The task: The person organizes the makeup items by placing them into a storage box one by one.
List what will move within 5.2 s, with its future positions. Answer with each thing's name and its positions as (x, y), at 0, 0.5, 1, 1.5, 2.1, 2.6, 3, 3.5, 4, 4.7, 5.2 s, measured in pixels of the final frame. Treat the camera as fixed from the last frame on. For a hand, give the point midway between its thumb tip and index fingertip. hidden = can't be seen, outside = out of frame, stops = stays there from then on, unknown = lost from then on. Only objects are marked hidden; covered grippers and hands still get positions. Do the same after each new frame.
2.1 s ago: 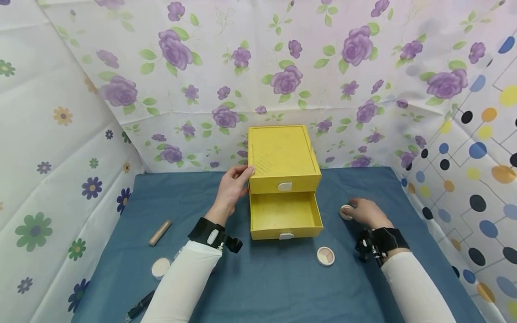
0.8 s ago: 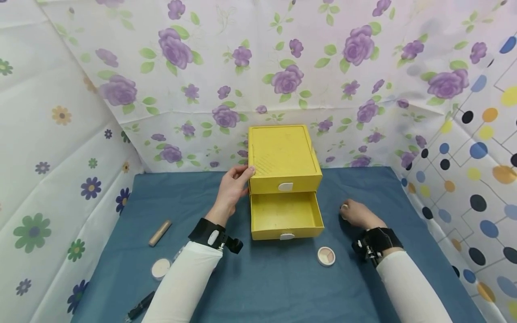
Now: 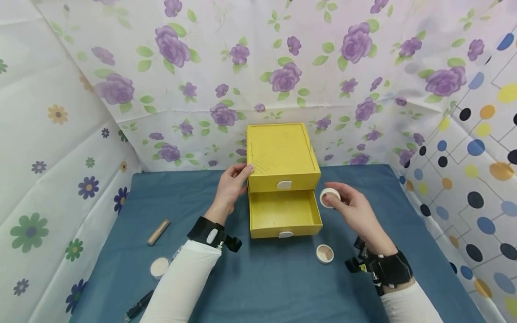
round cream concealer pot: (330, 197) (306, 203) (303, 204) (291, 212) (279, 219) (272, 219) (262, 223) stops
right hand: (322, 189) (298, 197) (296, 198) (282, 210) (276, 216) (269, 217) (264, 218) (264, 219) (264, 217) (264, 217) (273, 197)

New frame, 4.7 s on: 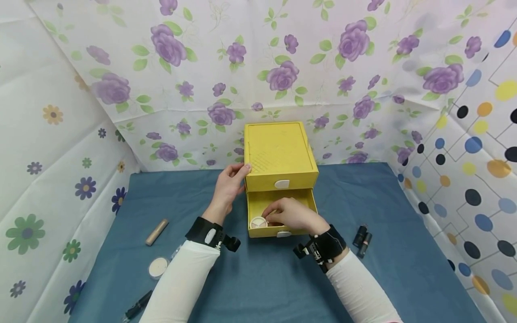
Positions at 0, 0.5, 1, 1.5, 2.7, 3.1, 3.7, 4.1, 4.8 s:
right hand: (262, 216) (271, 196) (310, 194) (329, 205) (310, 247) (310, 247) (310, 250) (311, 248) (317, 239)

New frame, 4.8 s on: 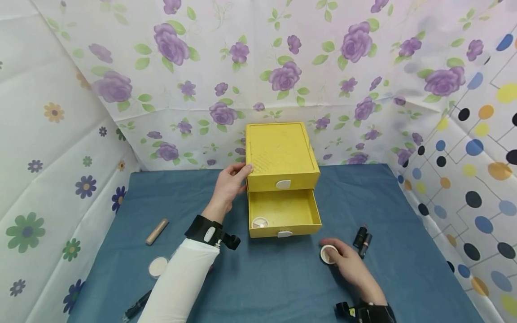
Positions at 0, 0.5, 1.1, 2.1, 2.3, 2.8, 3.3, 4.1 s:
round cream concealer pot: (329, 254) (336, 239) (339, 220) (291, 214) (288, 217) (280, 220) stops
right hand: (318, 240) (333, 228) (337, 210) (286, 211) (283, 212) (273, 218) stops

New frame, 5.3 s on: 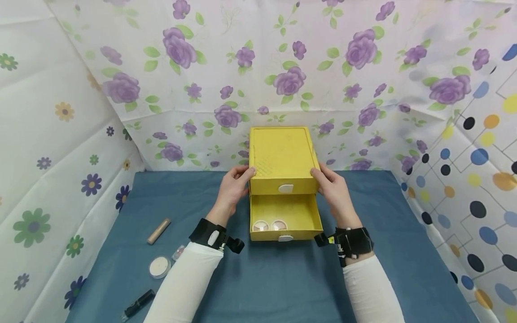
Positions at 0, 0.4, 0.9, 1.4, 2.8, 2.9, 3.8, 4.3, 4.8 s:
round white powder compact: (159, 266) (159, 266) (159, 266) hidden (161, 264) (161, 264) (162, 264) (169, 250) (192, 240)
left hand: (250, 167) (250, 167) (250, 167) (231, 181) (168, 260) (168, 261) (172, 262) (179, 240) (199, 231)

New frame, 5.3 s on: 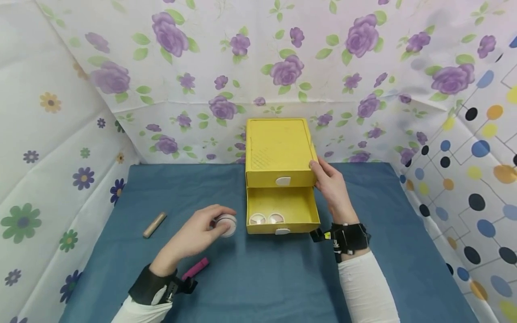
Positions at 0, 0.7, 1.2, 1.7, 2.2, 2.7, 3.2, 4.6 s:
round white powder compact: (225, 225) (277, 212) (295, 213) (299, 216) stops
left hand: (231, 218) (281, 204) (298, 206) (301, 212) (301, 212) (301, 212) (302, 212) (302, 203)

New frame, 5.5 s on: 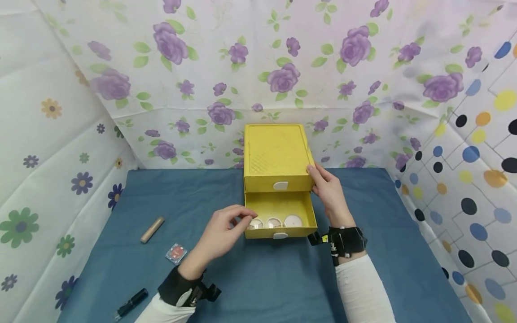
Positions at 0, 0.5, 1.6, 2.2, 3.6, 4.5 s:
clear square case of pink blush: (176, 254) hidden (176, 253) (177, 252) (187, 246) (229, 215)
left hand: (252, 216) (201, 223) (179, 242) (179, 247) (186, 235) (224, 208)

